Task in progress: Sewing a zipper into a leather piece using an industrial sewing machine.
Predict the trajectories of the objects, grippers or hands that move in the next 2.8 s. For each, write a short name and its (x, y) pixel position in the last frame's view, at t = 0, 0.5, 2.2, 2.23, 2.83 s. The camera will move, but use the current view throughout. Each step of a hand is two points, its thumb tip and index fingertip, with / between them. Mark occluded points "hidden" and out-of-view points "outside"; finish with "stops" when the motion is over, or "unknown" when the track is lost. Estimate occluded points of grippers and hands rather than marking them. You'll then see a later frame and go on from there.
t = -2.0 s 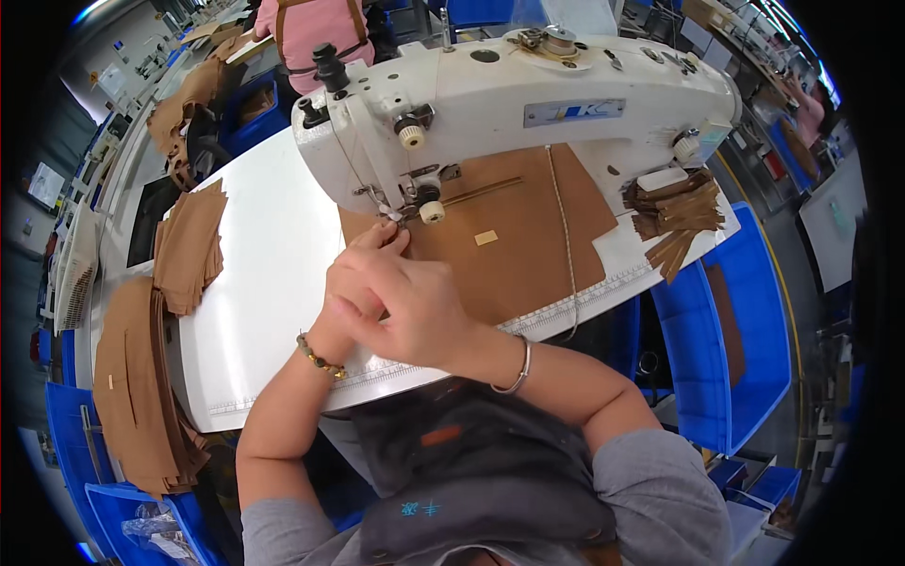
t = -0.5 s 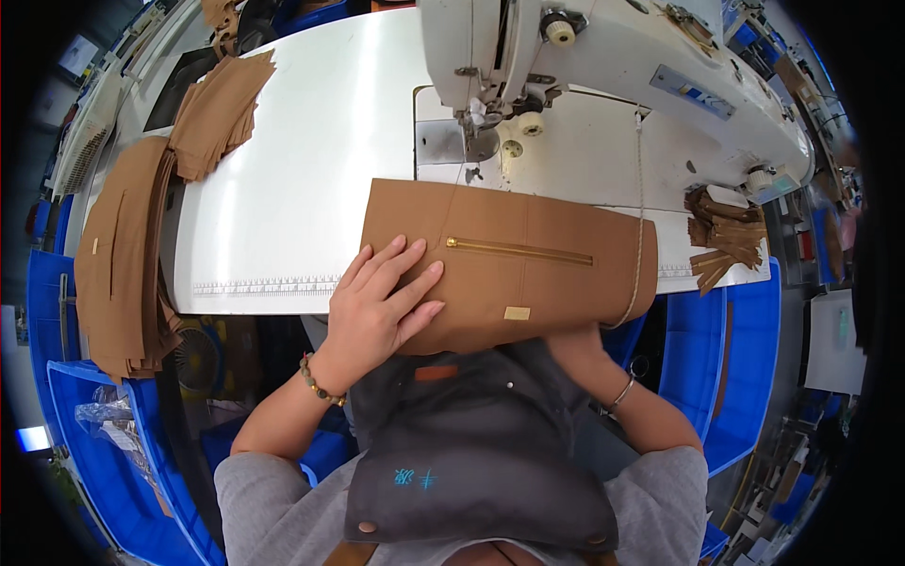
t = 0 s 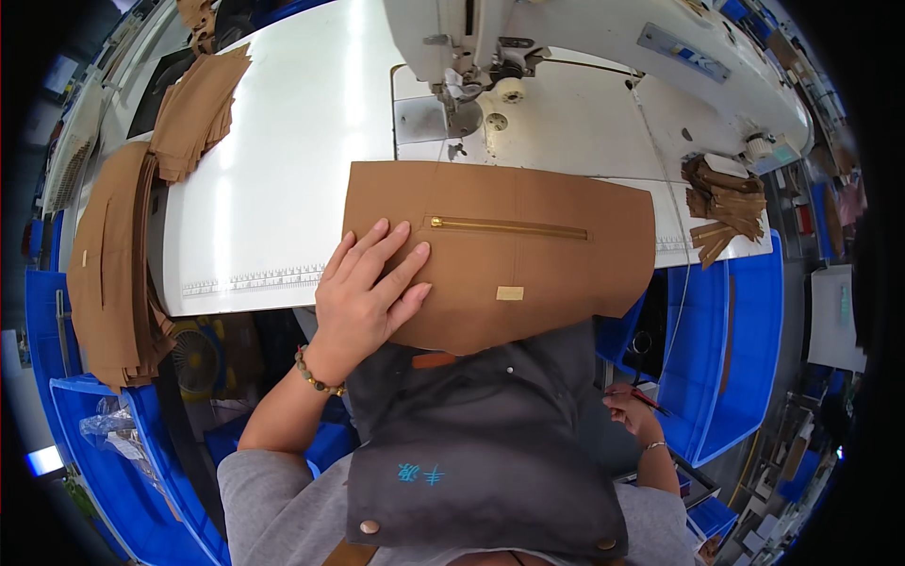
brown leather panel with sewn zipper: (498, 252) (501, 255) (493, 271) (484, 273) (800, 339)
red-handled thread snips: (639, 396) (654, 377) (675, 180) stops
left hand: (422, 285)/(424, 248) (417, 282)/(421, 248) (383, 276)/(362, 221) (373, 275)/(342, 213) (284, 250)/(280, 204)
right hand: (601, 396)/(603, 392) (659, 370)/(642, 376) (466, 234)/(499, 204) (448, 246)/(481, 219) (824, 381)/(830, 376)

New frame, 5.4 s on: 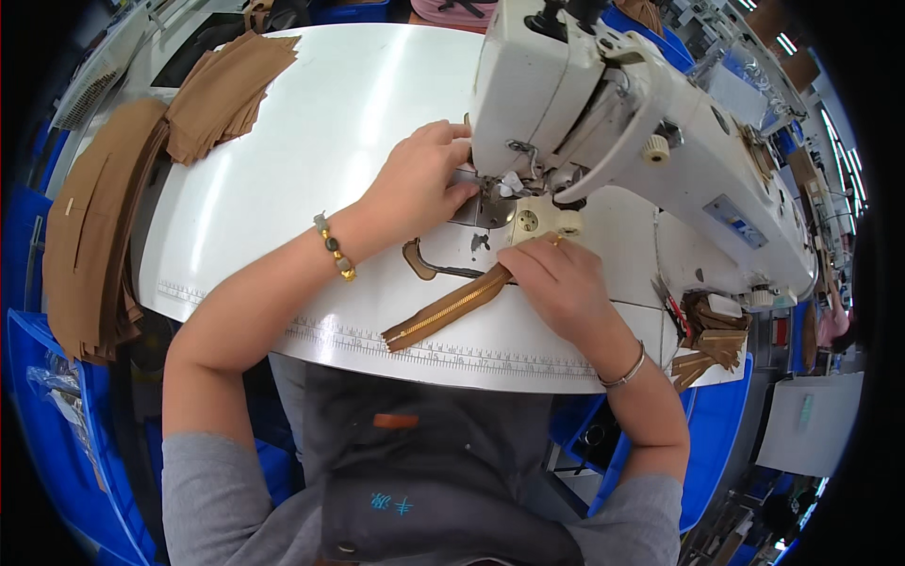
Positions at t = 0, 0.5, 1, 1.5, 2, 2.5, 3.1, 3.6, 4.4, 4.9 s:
brown zipper with gold teeth: (450, 308) (437, 301) (454, 358) (461, 341) (450, 346) (451, 344) (468, 341) (501, 332) (491, 318) (492, 310)
rectangular brown fabric lining: hidden hidden hidden hidden (235, 83) (237, 79) (383, 276) (481, 325) (484, 327) (497, 320)
left hand: (461, 183)/(467, 163) (429, 197)/(432, 187) (428, 171)/(417, 165) (439, 174)/(464, 153) (217, 105)/(219, 109) (211, 98)/(214, 98) (335, 284)/(335, 265) (433, 322)/(428, 295) (442, 296)/(470, 245) (465, 307)/(474, 235)
right hand: (514, 274)/(505, 259) (501, 273)/(495, 260) (491, 324)/(485, 311) (493, 312)/(477, 294) (488, 293)/(481, 272) (488, 292)/(480, 271) (488, 288)/(470, 262) (496, 277)/(478, 249) (503, 263)/(492, 241) (517, 264)/(502, 246)

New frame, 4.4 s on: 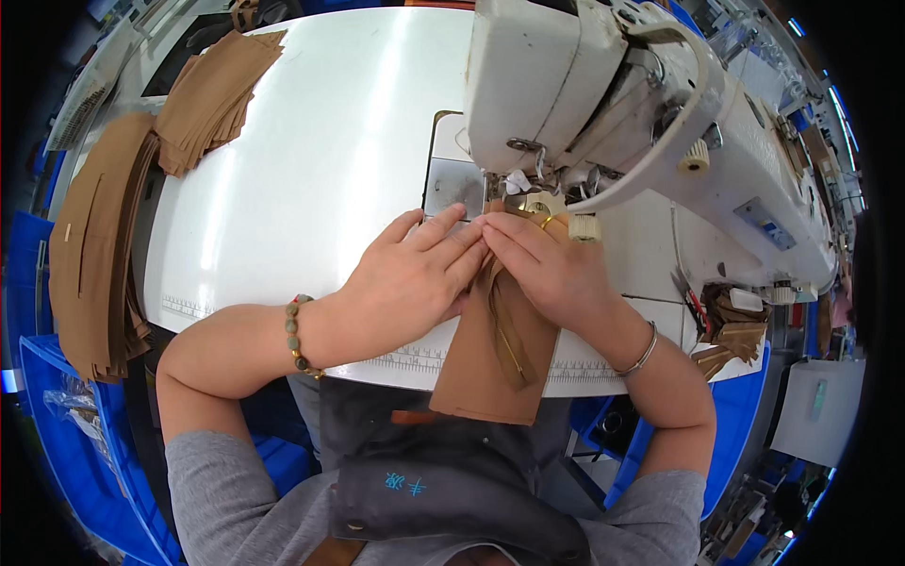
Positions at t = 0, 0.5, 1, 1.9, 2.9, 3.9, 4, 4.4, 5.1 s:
brown zipper with gold teeth: (502, 318) (503, 310) (505, 297) (493, 310) (499, 294) (482, 292) stops
rectangular brown fabric lining: (495, 328) (508, 321) (512, 307) (508, 295) (513, 303) (509, 311) stops
left hand: (451, 296)/(478, 241) (475, 307)/(481, 231) (482, 284)/(480, 202) (430, 408)/(455, 384) (475, 325)/(472, 253) (476, 329)/(470, 234) (475, 329)/(470, 235) (473, 328)/(470, 233) (479, 323)/(469, 230)
right hand: (514, 260)/(501, 237) (529, 260)/(511, 241) (526, 244)/(512, 225) (502, 378)/(468, 361) (511, 282)/(489, 251) (495, 275)/(498, 254) (492, 280)/(497, 257) (489, 296)/(499, 252) (503, 311)/(501, 250)

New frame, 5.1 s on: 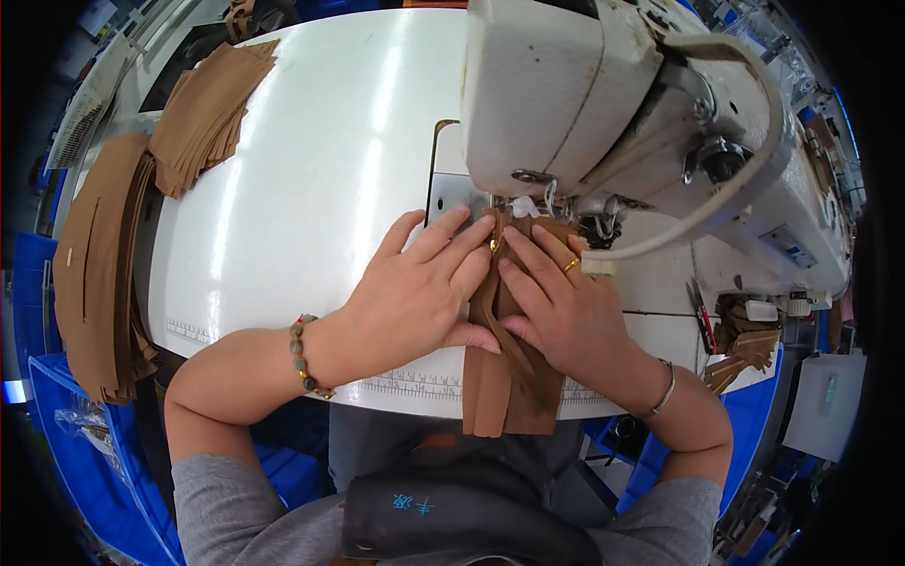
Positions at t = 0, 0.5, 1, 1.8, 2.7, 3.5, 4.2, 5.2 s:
rectangular brown fabric lining: (516, 334) (515, 333) (521, 333) (527, 323) (537, 308) (535, 308) (529, 324) (529, 318)
left hand: (488, 344)/(476, 247) (488, 345)/(477, 251) (492, 345)/(485, 249) (491, 348)/(493, 248) (461, 390)/(492, 352) (458, 402)/(489, 369) (450, 445)/(467, 409) (97, 277)/(95, 273)
right hand: (513, 328)/(509, 267) (512, 330)/(512, 258) (515, 329)/(513, 249) (521, 312)/(517, 265) (489, 420)/(478, 414) (500, 414)/(505, 392) (495, 359)/(502, 257) (497, 352)/(505, 247)

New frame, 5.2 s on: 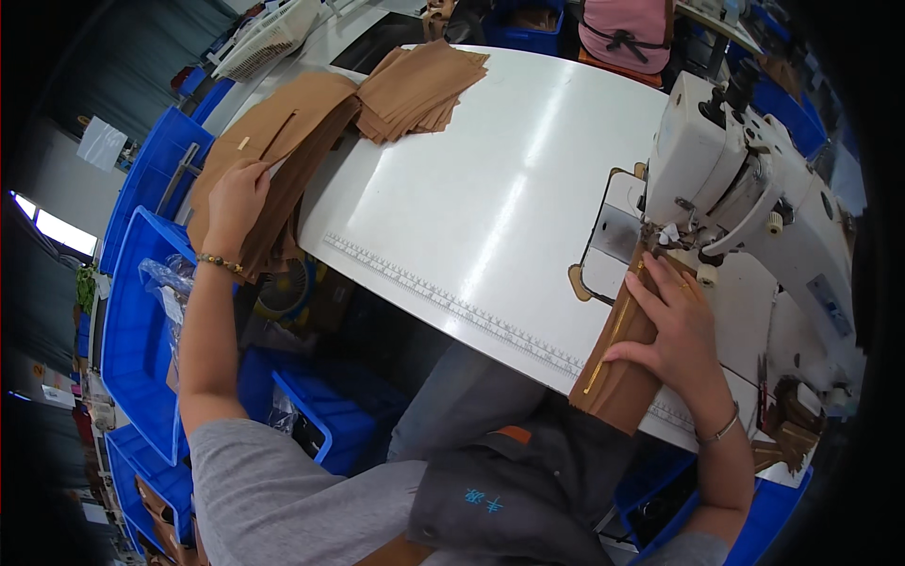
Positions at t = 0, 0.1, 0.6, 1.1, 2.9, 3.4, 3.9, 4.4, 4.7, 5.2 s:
brown zipper with gold teeth: (619, 323) (617, 323) (612, 327) hidden (605, 335) (610, 333) stops
brown leather panel with slot: (262, 153) (265, 137) (481, 281) (606, 346) (586, 312) (588, 306) stops
left hand: (264, 172)/(261, 169) (249, 155)/(246, 157) (435, 307)/(476, 257) (583, 408)/(634, 367) (623, 237)/(629, 214) (606, 288)/(628, 252) (607, 280)/(630, 252) (602, 281)/(630, 259) stops
right hand: (603, 361)/(635, 278) (603, 360)/(635, 277) (596, 358)/(631, 278) (619, 326)/(634, 264) (627, 337)/(627, 280) stops

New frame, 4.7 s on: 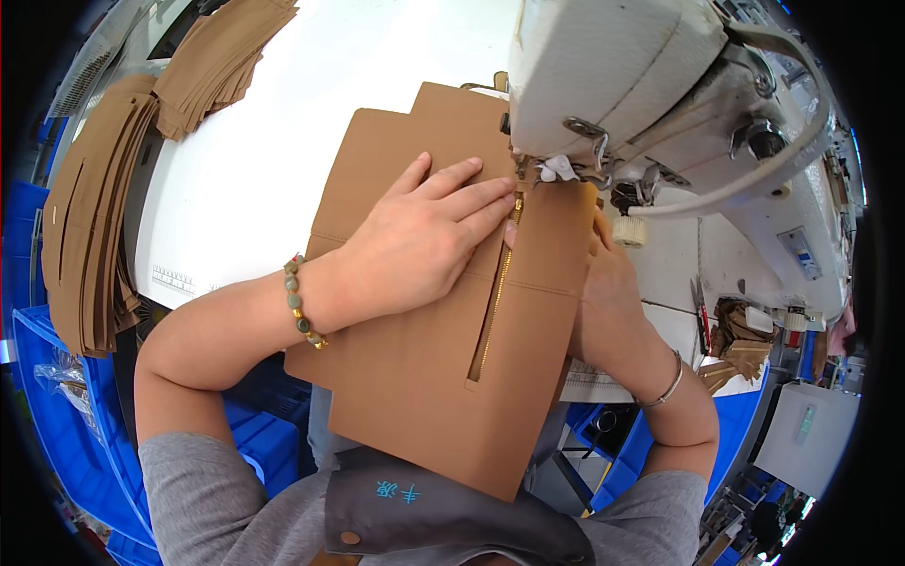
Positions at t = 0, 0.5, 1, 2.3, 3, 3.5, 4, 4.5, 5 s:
rectangular brown fabric lining: hidden hidden (568, 345) (568, 366) (566, 364) (575, 335) (566, 361) stops
left hand: (470, 233)/(505, 197) (477, 228)/(502, 198) (488, 245)/(503, 199) (495, 252)/(506, 196) (498, 248)/(510, 190) (499, 249)/(502, 195) (489, 260)/(512, 221) (487, 259)/(515, 221) (491, 278)/(506, 194)
right hand: (526, 291)/(511, 227) (529, 291)/(512, 232) (578, 241)/(595, 221) (512, 282)/(523, 214) (513, 277)/(524, 210) (630, 180)/(625, 172) (530, 245)/(528, 210) (527, 249)/(528, 205) (511, 268)/(526, 226)

